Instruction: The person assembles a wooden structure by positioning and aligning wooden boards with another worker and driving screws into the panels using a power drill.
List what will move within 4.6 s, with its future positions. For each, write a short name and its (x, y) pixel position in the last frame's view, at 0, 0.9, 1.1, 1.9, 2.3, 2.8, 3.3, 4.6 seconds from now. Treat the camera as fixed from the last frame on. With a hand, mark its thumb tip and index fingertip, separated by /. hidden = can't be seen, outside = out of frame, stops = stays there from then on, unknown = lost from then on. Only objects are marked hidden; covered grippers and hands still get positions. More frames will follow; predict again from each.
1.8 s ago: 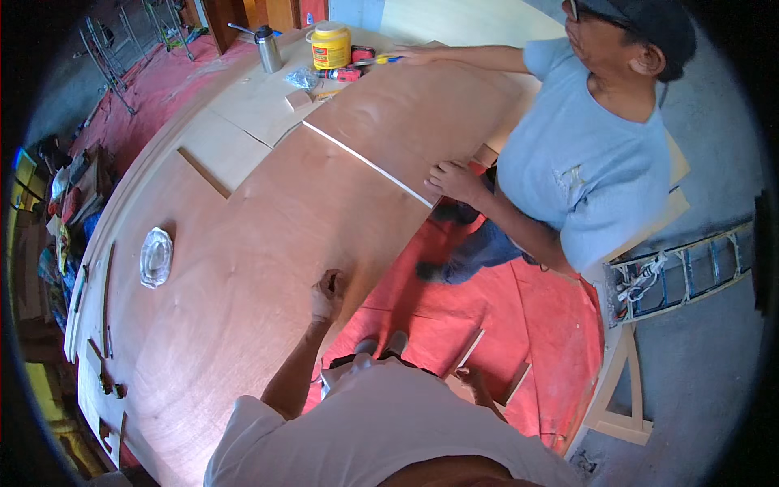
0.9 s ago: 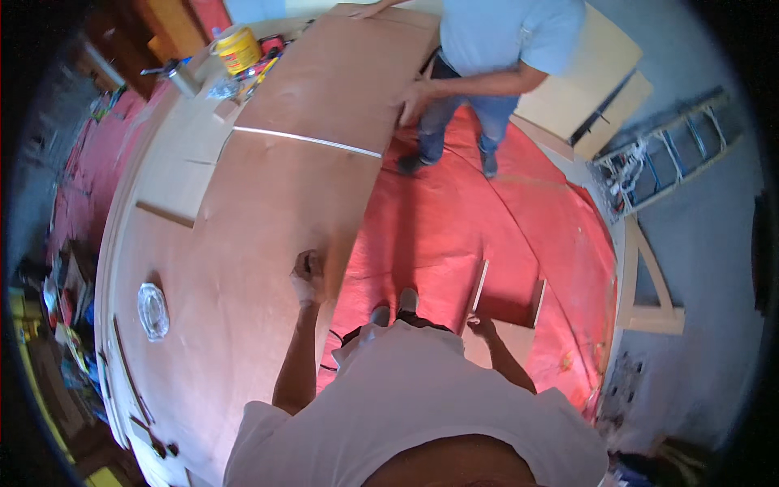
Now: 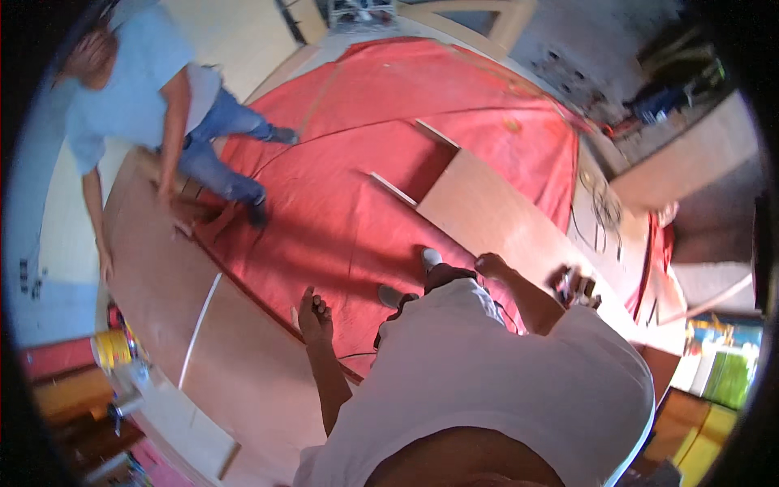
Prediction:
red cordless drill: (566, 287) (566, 287) (566, 287) (566, 287) (566, 287) (553, 283) (517, 292) (435, 281)
pair of small cardboard screw boxes: (587, 290) (587, 290) (587, 290) (587, 290) (588, 291) (581, 311) (560, 323) (500, 316)
left hand: (307, 293)/(312, 289) (351, 297)/(356, 303) (357, 290)/(362, 295) (514, 286)/(509, 286) (548, 299)/(549, 294) (553, 293)/(551, 290) (517, 303)/(516, 300) (442, 296)/(431, 297)
right hand: (476, 271)/(478, 269) (494, 285)/(496, 285) (512, 290)/(511, 292) (545, 353)/(543, 355) (585, 290)/(590, 298) (574, 315)/(573, 317) (557, 330)/(557, 332) (579, 309)/(581, 307)

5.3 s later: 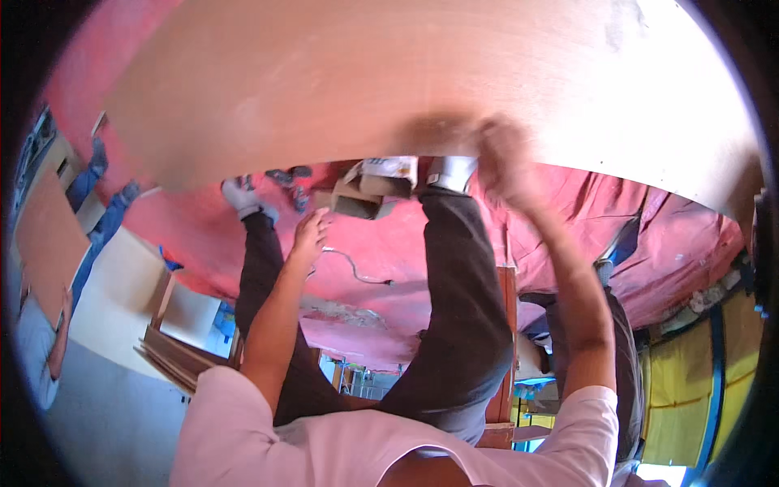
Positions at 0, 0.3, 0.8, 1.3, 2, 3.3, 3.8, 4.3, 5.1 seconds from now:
long plywood box structure: (450, 67) (450, 67) (446, 34) (433, 49) outside outside outside (379, 5) (456, 62)
small wooden block: (489, 140) (363, 188) hidden hidden hidden hidden hidden hidden hidden
left hand: (322, 209)/(326, 210) (281, 189)/(297, 191) (290, 150)/(299, 163) (268, 207)/(281, 210) (105, 108)/(132, 101) unknown
right hand: (489, 154)/(486, 132) (353, 202)/(364, 177) (448, 138)/(447, 138) (460, 182)/(451, 174) outside unknown

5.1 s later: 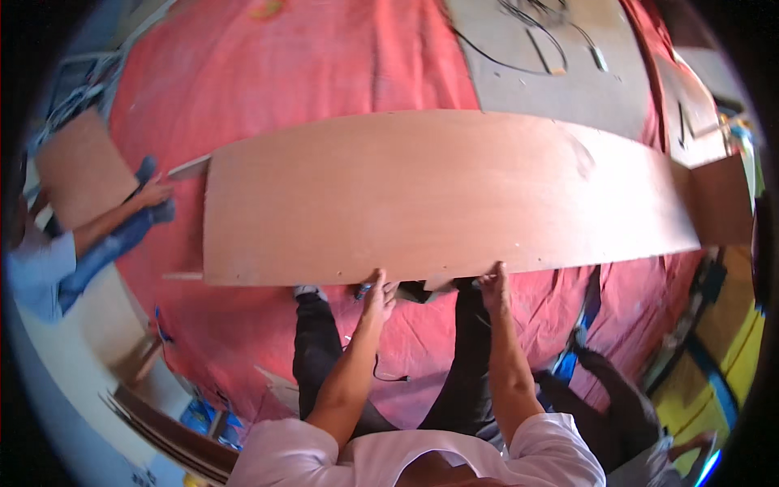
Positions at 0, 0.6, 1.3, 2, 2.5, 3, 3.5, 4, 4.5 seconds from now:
long plywood box structure: (463, 195) (493, 202) (500, 184) (530, 202) (527, 202) (483, 225) (499, 233) (504, 224) (457, 199)
left hand: (379, 269)/(390, 273) (415, 128)/(406, 129) (443, 75)/(420, 76) (431, 87)/(412, 91) (537, 112)/(502, 109) (552, 179)/(542, 172) (533, 197)/(514, 179) (515, 186)/(477, 179) (527, 155)/(493, 167)
right hand: (505, 262)/(496, 268) (495, 276)/(485, 272) (491, 263)/(476, 257) (499, 276)/(485, 266) (490, 258)/(475, 240) (498, 200)/(479, 187) (495, 211)/(477, 202) (489, 228)/(471, 221) (475, 255)/(467, 249)

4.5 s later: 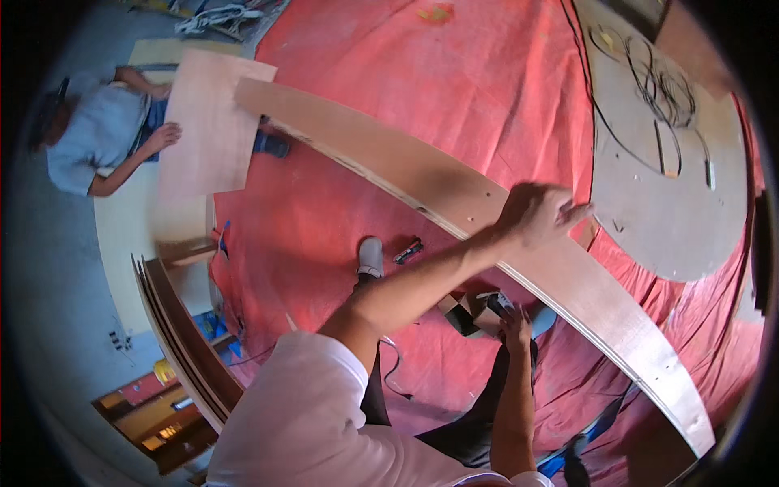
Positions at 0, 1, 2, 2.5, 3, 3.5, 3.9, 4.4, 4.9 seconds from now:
long plywood box structure: (511, 231) (574, 192) stops
left hand: (583, 214)/(551, 217) (310, 283)/(312, 279) (302, 239)/(300, 250) (301, 250)/(297, 259) (292, 278)/(287, 287) (311, 261)/(306, 269) (321, 263)/(318, 271) (316, 262)/(318, 268) (305, 287)/(314, 287)
right hand: (517, 310)/(512, 303) (547, 371)/(547, 366) (496, 411)/(502, 407) (489, 433)/(493, 429) (500, 419)/(506, 415) (550, 433)/(577, 435) (602, 424)/(626, 420) (496, 437)/(497, 435) (519, 416)/(540, 404)

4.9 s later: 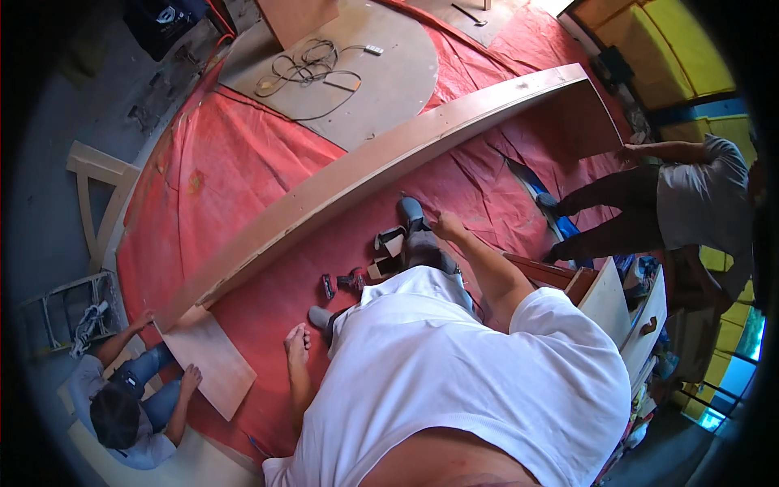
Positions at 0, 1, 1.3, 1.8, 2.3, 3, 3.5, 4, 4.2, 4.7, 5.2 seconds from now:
red cordless drill: (348, 282) (348, 282) (348, 282) (348, 282) (348, 282) (343, 282) (243, 280) (191, 367) (183, 361) (168, 345) (188, 393)
small dark screws: hidden (320, 323) (303, 318) (288, 292) (308, 309) (324, 322) (275, 347) (215, 375) (198, 371) (193, 386) (207, 418)
left hand: (300, 327)/(304, 324) (322, 316)/(321, 303) (306, 321)/(309, 310) (282, 303)/(292, 301) (319, 326)/(318, 327) (324, 322)/(323, 323) (266, 361)/(266, 356) (213, 379)/(214, 374) (192, 372)/(191, 368) (192, 389)/(194, 386) (208, 421)/(211, 418)
right hand: (430, 223)/(431, 210) (329, 311)/(322, 306) (325, 308)/(308, 310) (293, 281)/(290, 278) (354, 277)/(351, 273) (344, 292)/(342, 289) (266, 300)/(266, 290) (209, 376)/(195, 368) (198, 366)/(184, 358) (180, 350)/(173, 344) (196, 403)/(192, 387)

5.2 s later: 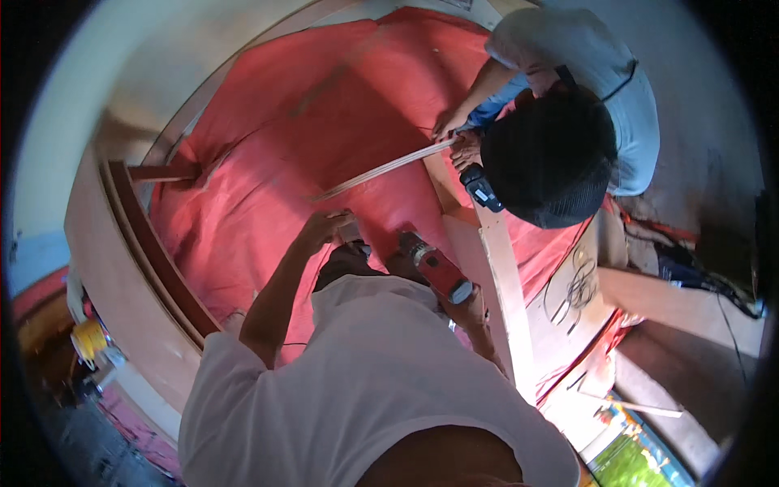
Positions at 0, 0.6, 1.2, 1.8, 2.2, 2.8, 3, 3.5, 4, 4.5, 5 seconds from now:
red cordless drill: (438, 270) (343, 208) (263, 157) (311, 47) (373, 12) (403, 0) outside outside outside (416, 34) (406, 81)
small dark screws: (344, 218) (258, 150) (229, 107) (331, 22) (414, 23) (448, 38) (446, 39) (436, 50) (442, 43) (437, 75) (432, 115)
left hand: (342, 223)/(343, 223) (253, 152)/(263, 149) (220, 108)/(230, 107) (333, 20)/(336, 25) (420, 22)/(416, 23) (454, 39)/(448, 41) (453, 44)/(448, 44) (439, 55)/(432, 56) (449, 49)/(440, 50) (441, 83)/(432, 79) (433, 114)/(428, 113)
right hand: (433, 292)/(447, 283) (328, 226)/(332, 208) (235, 162)/(253, 150) (302, 47)/(326, 42) outside/(384, 5) outside outside outside outside (424, 24)/(419, 34) (421, 75)/(415, 79)

